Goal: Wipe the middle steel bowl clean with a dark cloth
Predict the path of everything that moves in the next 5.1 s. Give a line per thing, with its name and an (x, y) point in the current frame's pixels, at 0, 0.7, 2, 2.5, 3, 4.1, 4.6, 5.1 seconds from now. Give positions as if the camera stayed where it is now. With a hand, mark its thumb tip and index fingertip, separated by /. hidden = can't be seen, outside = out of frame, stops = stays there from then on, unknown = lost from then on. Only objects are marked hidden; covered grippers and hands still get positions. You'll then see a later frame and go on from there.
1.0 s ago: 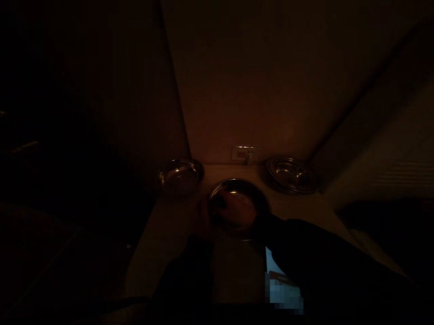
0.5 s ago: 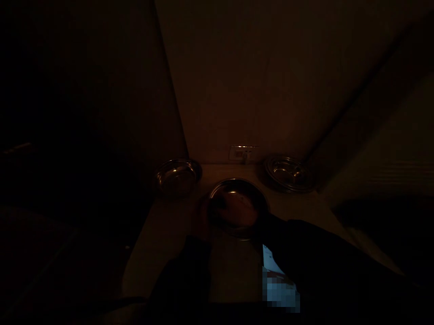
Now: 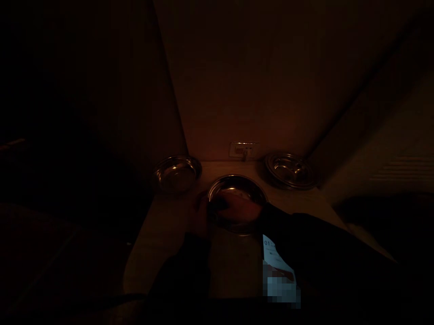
dark cloth: (217, 206) (218, 212) (231, 198) (230, 208) (222, 216) (232, 167) (213, 180) (207, 189)
left hand: (207, 196)/(209, 192) (205, 192)/(210, 192) (203, 194)/(206, 191) (203, 195)/(206, 192) (203, 195)/(206, 192) (198, 192)/(205, 192) (196, 192)/(205, 192) unknown
right hand: (215, 213)/(208, 202) (223, 208)/(211, 199) (231, 193)/(226, 190) (234, 209)/(224, 195) (225, 215)/(215, 211) (232, 174)/(224, 168) (215, 183)/(208, 176) (209, 194)/(202, 186)

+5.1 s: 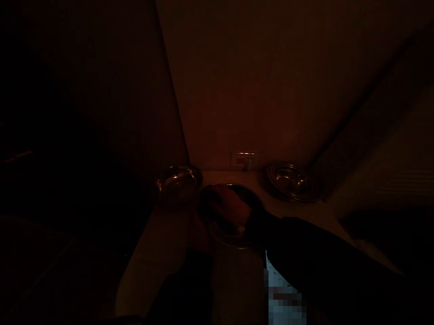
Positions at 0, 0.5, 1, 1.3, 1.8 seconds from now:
dark cloth: (209, 200) (228, 245) (222, 193) (230, 222) (234, 227)
right hand: (211, 206)/(203, 197) (236, 239)/(224, 235) (229, 201)/(225, 203) (237, 224)/(228, 218) (240, 230)/(231, 228)

